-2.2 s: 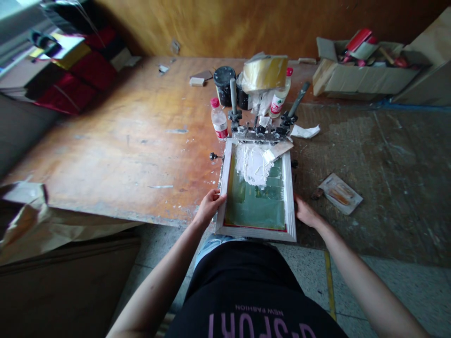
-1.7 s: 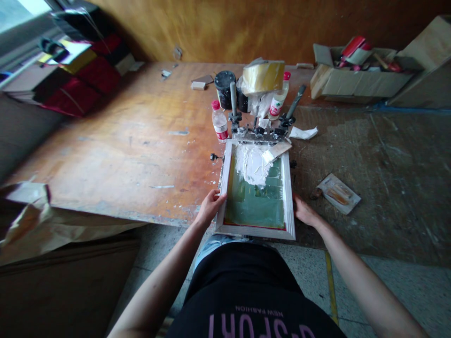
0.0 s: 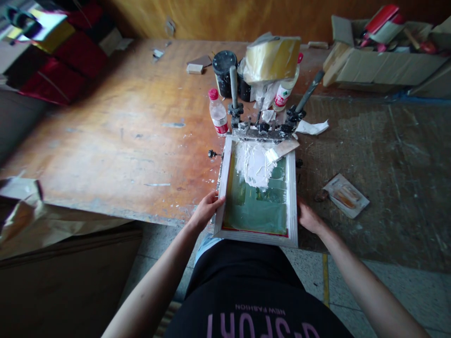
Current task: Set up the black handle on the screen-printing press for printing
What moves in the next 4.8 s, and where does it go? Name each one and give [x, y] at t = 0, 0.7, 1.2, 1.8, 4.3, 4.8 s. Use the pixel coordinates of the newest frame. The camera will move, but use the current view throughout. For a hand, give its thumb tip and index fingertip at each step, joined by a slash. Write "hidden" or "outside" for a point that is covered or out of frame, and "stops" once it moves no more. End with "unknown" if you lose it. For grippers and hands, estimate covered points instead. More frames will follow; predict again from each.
screen-printing frame with green mesh: [259, 190] [258, 191] [258, 190] [256, 196] [382, 55] [382, 55]
left hand: [227, 198]/[226, 199] [227, 197]/[225, 199] [227, 198]/[225, 199] [225, 199]/[217, 185] unknown
right hand: [288, 213]/[283, 197] [289, 213]/[283, 197] [288, 213]/[283, 197] [312, 199]/[309, 190] [411, 48]/[411, 40] [380, 26]/[386, 16]

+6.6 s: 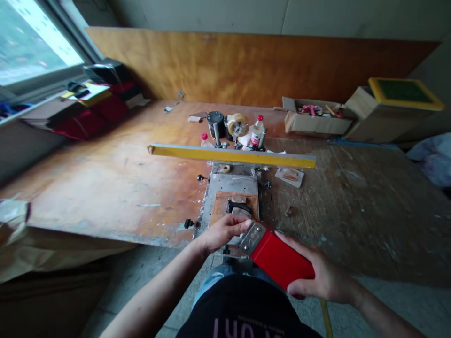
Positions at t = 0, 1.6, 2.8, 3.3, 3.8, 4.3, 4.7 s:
red tape dispenser: [277, 257] [330, 232] [339, 228] stops
strip of clear tape: hidden [265, 212] [266, 222] [254, 213] [237, 190] [235, 193] [235, 194]
left hand: [249, 218]/[254, 231] [227, 213]/[223, 210] [293, 223]/[287, 217] [230, 211]/[218, 207] [216, 187]/[210, 184] [215, 190]/[210, 187] [216, 191]/[210, 185]
right hand: [291, 289]/[277, 232] [341, 245]/[333, 215] [282, 219]/[259, 212] [284, 214]/[277, 202] [256, 190]/[257, 184] [253, 193]/[255, 186] [253, 194]/[256, 186]

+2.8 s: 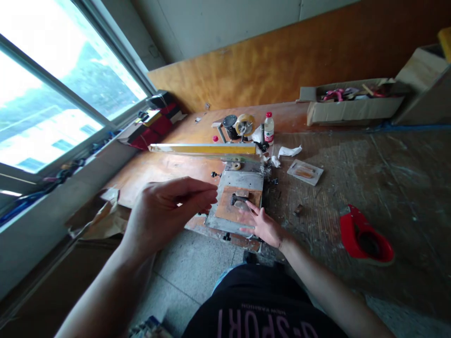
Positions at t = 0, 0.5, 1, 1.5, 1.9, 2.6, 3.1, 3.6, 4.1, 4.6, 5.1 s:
strip of clear tape: [235, 207] [234, 200] [238, 184] [239, 187] [239, 189] [238, 189] [236, 187] [241, 189] stops
left hand: [213, 195]/[216, 192] [198, 192]/[196, 191] [221, 181]/[218, 179] [222, 185]/[219, 182] [223, 186]/[219, 181] [224, 187]/[214, 173] [223, 185]/[224, 170] [232, 190]/[240, 188] [226, 192]/[233, 185] [227, 193]/[232, 186] [225, 188]/[229, 181]
right hand: [263, 210]/[247, 203] [271, 206]/[269, 196] [256, 185]/[260, 180] [257, 188]/[261, 182] [258, 190]/[262, 182] [259, 189]/[261, 175] [260, 190]/[246, 184] [258, 191]/[251, 188] [259, 191]/[258, 186] [262, 189]/[266, 182] [260, 193]/[265, 187]

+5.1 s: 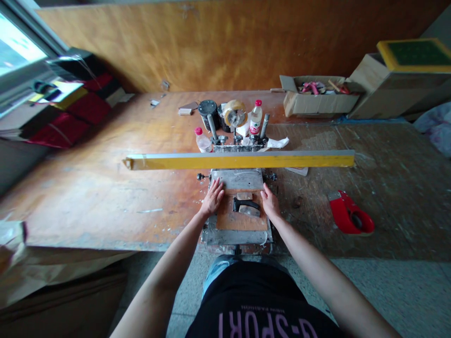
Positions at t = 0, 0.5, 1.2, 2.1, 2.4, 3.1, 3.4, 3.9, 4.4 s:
red tape dispenser: [350, 213] [350, 213] [349, 210] [308, 256] [304, 257] [331, 240] [329, 218] [352, 211] [342, 215]
strip of clear tape: hidden hidden hidden hidden hidden [256, 225] [294, 228] [296, 244] [240, 239]
left hand: [223, 193]/[224, 183] [214, 191]/[218, 183] [217, 228]/[213, 214] [270, 233]/[271, 243] [269, 231]/[267, 242] [212, 214]/[214, 211] [284, 241]/[286, 236] [293, 238]/[289, 235] [230, 230]/[230, 228]
right hand: [262, 192]/[264, 185] [284, 192]/[283, 185] [336, 217]/[349, 203] [329, 277]/[295, 237] [325, 282]/[292, 236] [344, 254]/[320, 221] [331, 230]/[323, 205] [342, 217]/[344, 202] [252, 282]/[243, 236]

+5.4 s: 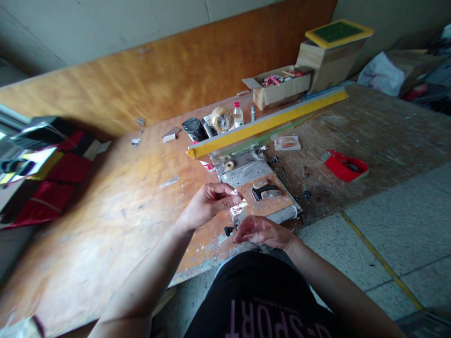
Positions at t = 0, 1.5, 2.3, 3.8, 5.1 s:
left hand: [242, 201]/[239, 203] [225, 184]/[226, 186] [230, 191]/[230, 191] [237, 186]/[238, 185] [256, 213]/[254, 197]
right hand: [255, 241]/[241, 231] [259, 233]/[251, 222] [266, 222]/[266, 217] [248, 226]/[250, 228] [252, 227]/[249, 228]

